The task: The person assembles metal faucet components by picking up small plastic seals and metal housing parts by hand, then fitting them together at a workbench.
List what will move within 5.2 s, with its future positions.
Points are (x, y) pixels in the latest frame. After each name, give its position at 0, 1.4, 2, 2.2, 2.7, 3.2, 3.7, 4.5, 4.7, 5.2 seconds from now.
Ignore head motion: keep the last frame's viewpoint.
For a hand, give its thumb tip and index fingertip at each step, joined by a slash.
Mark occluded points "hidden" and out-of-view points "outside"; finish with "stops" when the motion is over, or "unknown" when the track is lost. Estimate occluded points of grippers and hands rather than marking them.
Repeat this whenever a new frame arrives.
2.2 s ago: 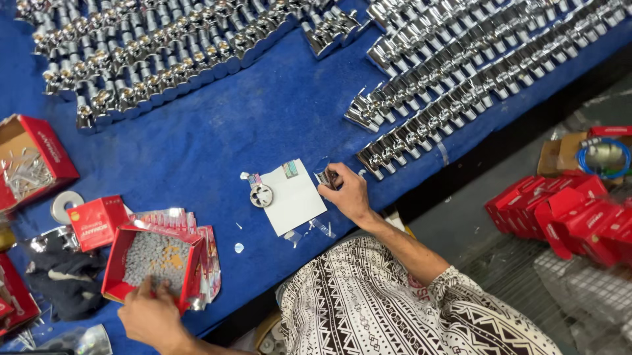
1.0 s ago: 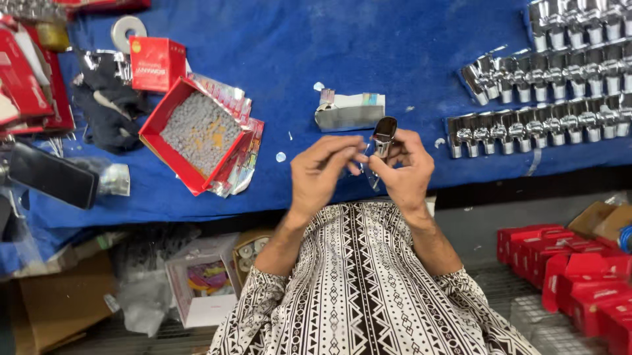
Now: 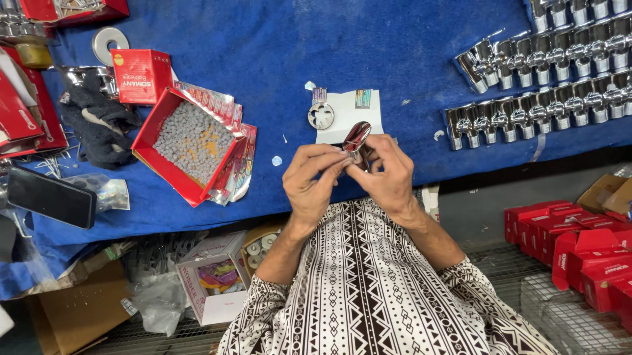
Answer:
chrome faucet valve: (357, 144) (319, 148) (335, 154) (338, 162) (337, 154) (317, 144) (275, 118) (284, 107) (282, 104) (288, 103)
left hand: (343, 162)/(343, 154) (296, 146)/(299, 134) (319, 168)/(319, 150) (321, 177)/(321, 160) (319, 175)/(317, 157) (319, 160)/(321, 143) (276, 133)/(293, 128) (287, 122)/(300, 117) (285, 120)/(298, 114) (291, 120)/(302, 113)
right hand: (346, 160)/(362, 137) (324, 154)/(318, 127) (345, 158)/(341, 135) (353, 165)/(348, 140) (357, 154)/(354, 133) (336, 140)/(325, 120) (323, 130)/(321, 102) (328, 145)/(325, 136) (327, 135)/(326, 133) (331, 127)/(327, 118)

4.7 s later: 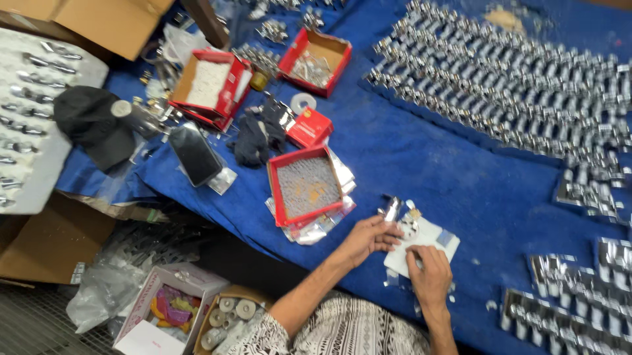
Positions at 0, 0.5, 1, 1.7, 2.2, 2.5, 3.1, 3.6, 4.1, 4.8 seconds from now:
chrome faucet valve: (391, 211) (392, 213) (394, 194) (413, 196) (417, 196) (417, 197) stops
round slotted metal disc: (407, 229) (407, 229) (407, 229) (407, 229) (407, 229) (407, 229) (407, 229) (407, 229) (411, 238) (428, 236)
small holographic sticker: hidden hidden hidden hidden hidden hidden hidden hidden (440, 214) (458, 214)
left hand: (387, 222)/(395, 224) (388, 224)/(396, 226) (391, 208)/(397, 208) (407, 206)/(414, 209) (410, 206)/(416, 211) (413, 208)/(418, 212) (409, 210)/(415, 213) stops
right hand: (409, 252)/(410, 250) (415, 250)/(417, 242) (418, 214)/(421, 211) (430, 222)/(435, 222) (429, 222)/(434, 222) (430, 222)/(433, 222) (430, 226)/(433, 226) (446, 231)/(451, 227) (402, 243)/(439, 220) (417, 244)/(458, 220)

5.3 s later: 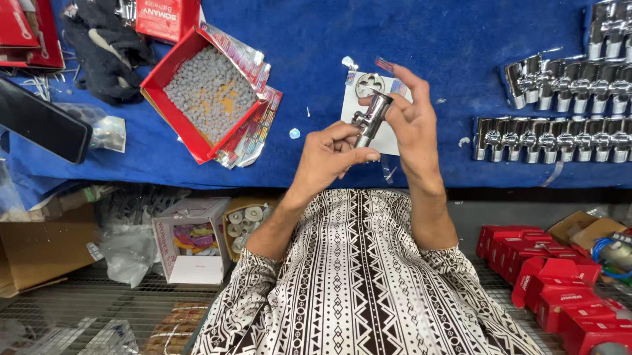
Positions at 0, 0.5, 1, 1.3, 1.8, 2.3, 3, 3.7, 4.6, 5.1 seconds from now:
chrome faucet valve: (372, 117) (381, 117) (374, 117) (360, 107) (355, 102) (357, 103) (378, 120) (388, 125) (506, 65) hidden
small holographic sticker: (384, 64) (395, 66) (397, 67) (419, 68) (366, 119) (369, 115) (376, 133) hidden hidden hidden
left hand: (373, 154)/(367, 143) (372, 148)/(374, 135) (364, 134)/(386, 136) (363, 134)/(353, 128) (360, 131)/(346, 122) (360, 132)/(347, 124) (373, 151)/(369, 142) (384, 150)/(374, 137) (486, 82)/(488, 65) (490, 145)/(493, 127)
right hand: (386, 105)/(392, 72) (383, 108)/(403, 73) (388, 105)/(407, 73) (422, 98)/(432, 73) (397, 134)/(378, 118) (398, 131)/(378, 114) (383, 128)/(380, 120) (379, 133)/(387, 108) (532, 77)/(552, 57) outside

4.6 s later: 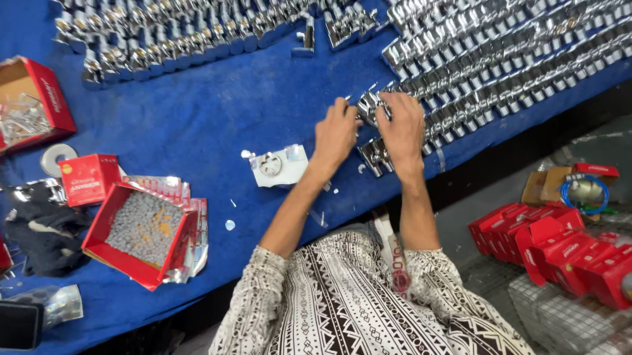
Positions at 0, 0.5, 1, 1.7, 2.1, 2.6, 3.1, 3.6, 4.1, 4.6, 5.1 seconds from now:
chrome faucet valve: (306, 37) (322, 12) (304, 61) (243, 183) (245, 225) (266, 207) (256, 210) (218, 207) (275, 112) (289, 107) (313, 111)
left hand: (360, 123)/(354, 113) (365, 165)/(363, 152) outside/(454, 354) (214, 202)/(195, 186) (244, 231)/(240, 216) (252, 225)/(246, 212) (245, 231)/(238, 216) (201, 216)/(212, 206) (140, 215)/(139, 215) (114, 209)/(107, 205) outside
right hand: (380, 109)/(381, 92) (312, 41)/(306, 26) (307, 65)/(309, 57) (290, 168)/(284, 152) (272, 206)/(257, 190) (296, 184)/(286, 170) (278, 178)/(267, 178) (247, 207)/(232, 183) (280, 126)/(270, 112) (289, 118)/(290, 101) (308, 123)/(305, 106)

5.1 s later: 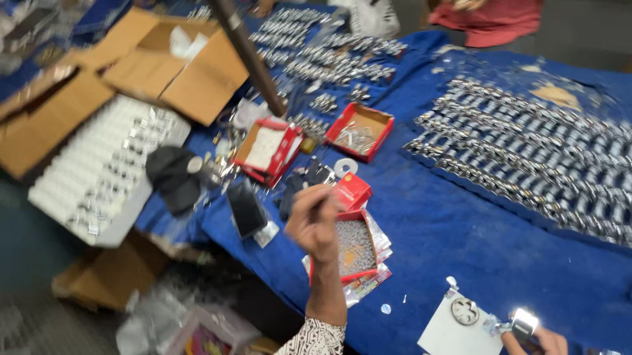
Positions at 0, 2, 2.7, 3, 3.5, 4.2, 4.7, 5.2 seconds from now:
chrome faucet valve: (521, 327) (451, 296) (457, 321) (445, 324) (461, 327) (454, 328) (450, 331) (453, 335)
left hand: (328, 201)/(325, 194) (423, 332)/(432, 328) (440, 331)/(441, 323) (431, 330)/(433, 323) (439, 333)/(449, 329) (443, 330)/(447, 314) (439, 330)/(454, 321) (442, 330)/(456, 320)
right hand: (497, 324)/(510, 311) (426, 309)/(433, 290) (449, 329)/(462, 315) (436, 329)/(448, 314) (453, 335)/(465, 322) (445, 334)/(459, 324) (440, 336)/(454, 323) (439, 336)/(453, 323)

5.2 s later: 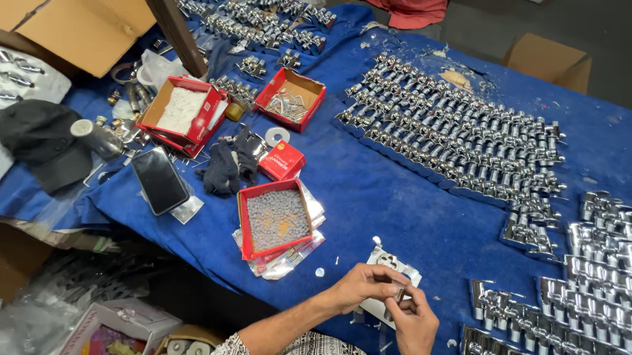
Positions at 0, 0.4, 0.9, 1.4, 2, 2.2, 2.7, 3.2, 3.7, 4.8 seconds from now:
chrome faucet valve: (402, 294) (416, 296) (399, 294) (392, 282) (368, 216) (352, 187) (338, 181) (322, 177) (333, 190) (338, 180)
left hand: (394, 289)/(405, 280) (393, 290)/(406, 293) (386, 297)/(394, 285) (383, 286)/(386, 273) (358, 222)/(372, 220) (355, 199)/(368, 187) (341, 190)/(356, 181) (324, 187)/(339, 178) (336, 201)/(352, 192) (336, 191)/(354, 184)
right hand: (389, 297)/(401, 285) (403, 311)/(411, 288) (409, 294)/(400, 284) (397, 294)/(401, 279) (393, 264)/(403, 241) (367, 263)/(391, 235) (355, 274)/(378, 260) (353, 276)/(376, 259) (356, 283)/(376, 270) (357, 276)/(380, 266)

